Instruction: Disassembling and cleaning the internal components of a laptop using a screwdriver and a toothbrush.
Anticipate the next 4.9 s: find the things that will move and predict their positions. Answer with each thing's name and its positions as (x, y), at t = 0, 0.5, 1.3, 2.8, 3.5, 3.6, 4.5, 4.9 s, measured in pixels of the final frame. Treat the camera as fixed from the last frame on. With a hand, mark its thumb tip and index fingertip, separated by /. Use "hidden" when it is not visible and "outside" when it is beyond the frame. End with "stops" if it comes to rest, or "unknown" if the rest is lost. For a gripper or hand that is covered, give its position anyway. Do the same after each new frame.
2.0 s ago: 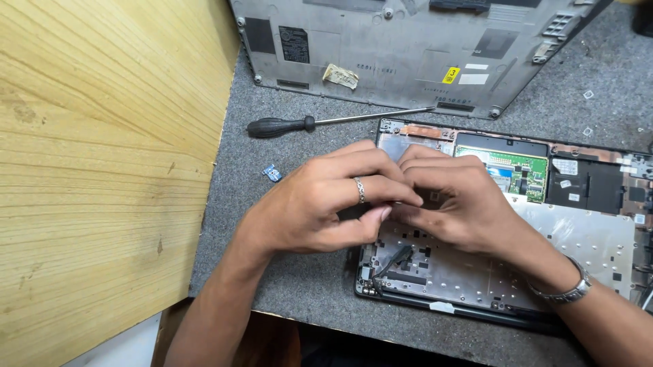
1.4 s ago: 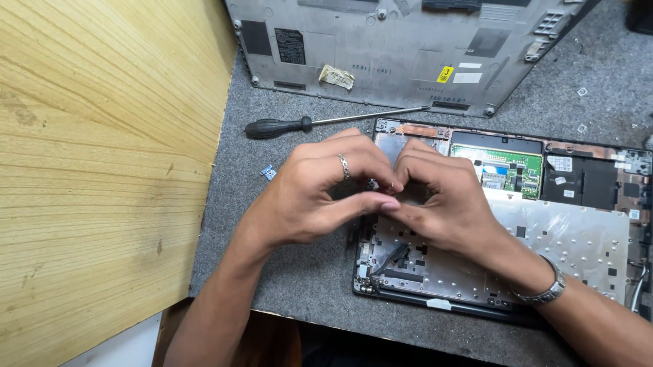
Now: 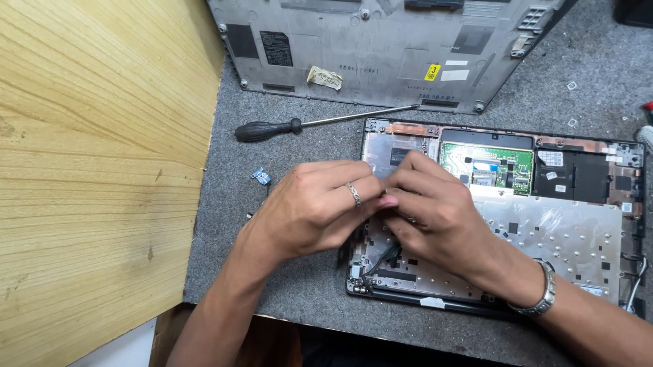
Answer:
small red precision screwdriver: (385, 193) (377, 195) (351, 154) (651, 98) outside (636, 123) (331, 214) (333, 216)
tiny screw: hidden hidden hidden outside outside outside (365, 231) (367, 233)
left hand: (387, 198)/(370, 197) (366, 197)/(368, 204) (356, 159)/(354, 149) (649, 95)/outside outside (637, 113)/(629, 114) (321, 203)/(331, 217) (322, 202)/(331, 222)
right hand: (379, 199)/(390, 209) (370, 203)/(394, 221) (389, 236)/(366, 197) (415, 236)/(400, 216) (413, 238)/(398, 213) (413, 241)/(400, 214) (403, 236)/(378, 216) (403, 238)/(378, 226)

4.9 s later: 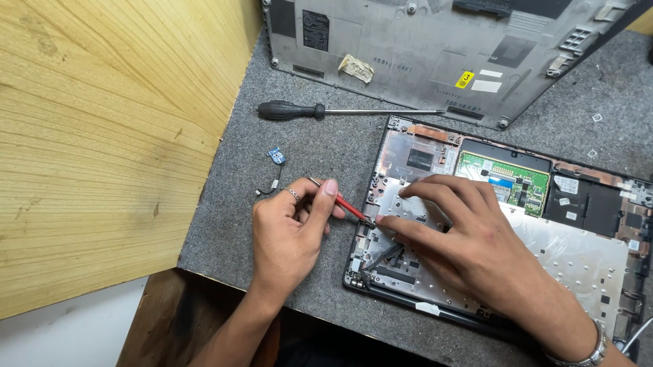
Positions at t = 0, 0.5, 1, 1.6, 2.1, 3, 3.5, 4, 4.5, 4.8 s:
small red precision screwdriver: (342, 202) (341, 201) (337, 202) (337, 203) (338, 202) (344, 204) (344, 204) (354, 211) (373, 213) (366, 213)
tiny screw: (372, 224) (370, 223) (370, 223) (370, 223) (372, 221) (373, 221) (374, 222) (378, 223) (386, 231) (391, 237)
left hand: (334, 185)/(338, 209) (334, 184)/(338, 207) (326, 184)/(331, 207) (329, 187)/(336, 204) (329, 187)/(336, 201) (335, 193)/(340, 201) (337, 195)/(342, 204) (347, 205)/(353, 207) (379, 222)/(380, 214) (357, 202)/(369, 209)
right hand: (407, 236)/(384, 220) (405, 238)/(380, 221) (403, 237)/(381, 221) (403, 238)/(380, 219) (404, 237)/(381, 219) (404, 238)/(383, 220) (406, 239)/(386, 221) (405, 240)/(388, 222) (409, 234)/(392, 215) (396, 249)/(387, 223)

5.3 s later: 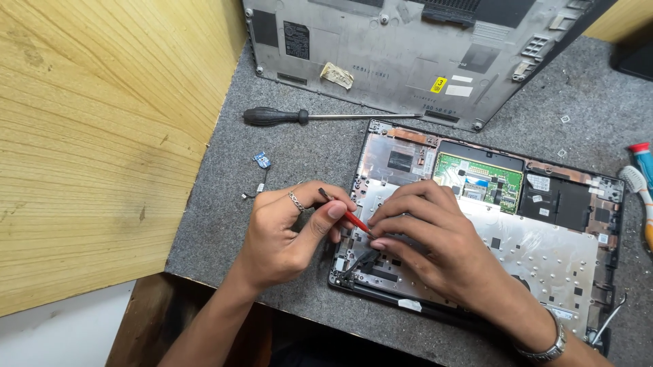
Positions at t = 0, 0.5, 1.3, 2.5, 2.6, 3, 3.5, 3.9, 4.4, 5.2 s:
small red precision screwdriver: (347, 213) (349, 221) (341, 217) (358, 227) (359, 227) (372, 231) (360, 232) (357, 230) (362, 230) (349, 220)
tiny screw: (370, 234) (373, 236) (387, 230) (412, 219) (412, 219) (421, 220) (416, 222) (410, 224) (411, 222) (402, 225)
left hand: (341, 203)/(351, 212) (342, 216)/(351, 219) (326, 217)/(343, 211) (337, 240)/(349, 214) (337, 238)/(351, 214) (346, 246)/(358, 225) (334, 240)/(350, 228) (333, 241)/(348, 226) (336, 241)/(353, 228) (333, 224)/(353, 212)
right hand: (374, 246)/(373, 235) (375, 247)/(373, 236) (392, 235)/(382, 225) (416, 225)/(412, 210) (416, 226)/(410, 212) (421, 231)/(413, 214) (416, 232)/(412, 215) (412, 232)/(408, 217) (415, 230)/(411, 217) (402, 233)/(398, 222)

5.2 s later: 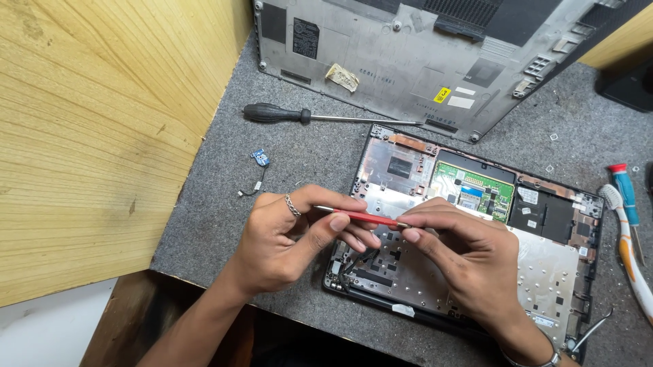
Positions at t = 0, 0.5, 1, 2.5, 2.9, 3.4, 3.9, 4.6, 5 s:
small red precision screwdriver: (361, 216) (361, 218) (359, 216) (365, 221) (368, 223) (341, 214) stops
tiny screw: (406, 225) (408, 226) (405, 222) hidden hidden (360, 223) (359, 221) stops
left hand: (346, 220)/(365, 209) (344, 222)/(363, 212) (340, 222)/(360, 208) (347, 227)/(363, 215) (351, 231)/(365, 220) (331, 213)/(339, 210) (337, 209)/(342, 208) (333, 209)/(340, 210) (333, 209)/(338, 211)
right hand: (406, 233)/(401, 222) (400, 239)/(397, 219) (405, 230)/(402, 221) (393, 233)/(391, 219) (384, 236)/(385, 220) (384, 240)/(368, 225) stops

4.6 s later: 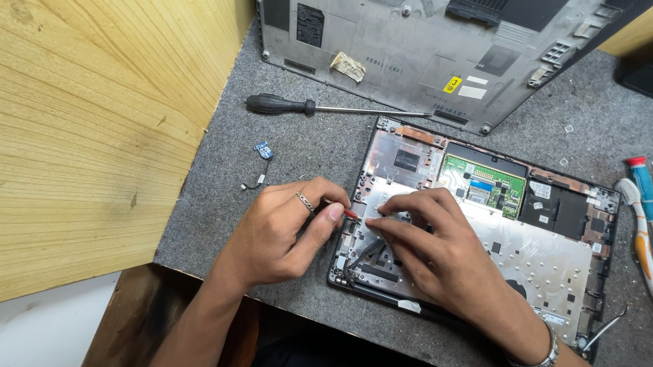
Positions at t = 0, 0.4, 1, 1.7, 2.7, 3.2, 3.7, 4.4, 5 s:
left hand: (336, 208)/(343, 209) (336, 208)/(341, 210) (337, 209)/(342, 211) (336, 207)/(341, 209) (336, 203)/(345, 202) (357, 213)/(361, 206) (371, 212)/(389, 224) (387, 227)/(418, 217) (400, 231)/(391, 215)
right hand: (387, 236)/(370, 221) (386, 236)/(370, 221) (385, 236)/(369, 220) (385, 237)/(369, 220) (386, 235)/(373, 218) (387, 238)/(372, 220) (381, 234)/(374, 222) (380, 219)/(393, 233) (380, 227)/(403, 227)

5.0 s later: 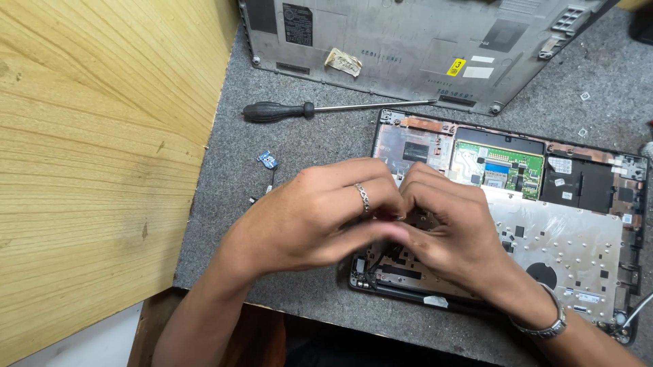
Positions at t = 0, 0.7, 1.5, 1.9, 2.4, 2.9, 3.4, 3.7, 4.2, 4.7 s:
left hand: (402, 234)/(391, 216) (396, 220)/(399, 217) (388, 227)/(384, 207) (392, 219)/(427, 218) (380, 211)/(391, 226) (398, 226)/(387, 206) (406, 220)/(386, 222) (394, 216)/(382, 227) (377, 181)/(376, 181) (384, 173)/(375, 173)
right hand: (382, 228)/(407, 223) (383, 219)/(413, 227) (375, 217)/(389, 226) (396, 239)/(385, 233) (394, 220)/(397, 226) (377, 215)/(394, 222) (390, 228)/(394, 233) (389, 220)/(398, 233) (409, 241)/(390, 214) (387, 258)/(382, 221)

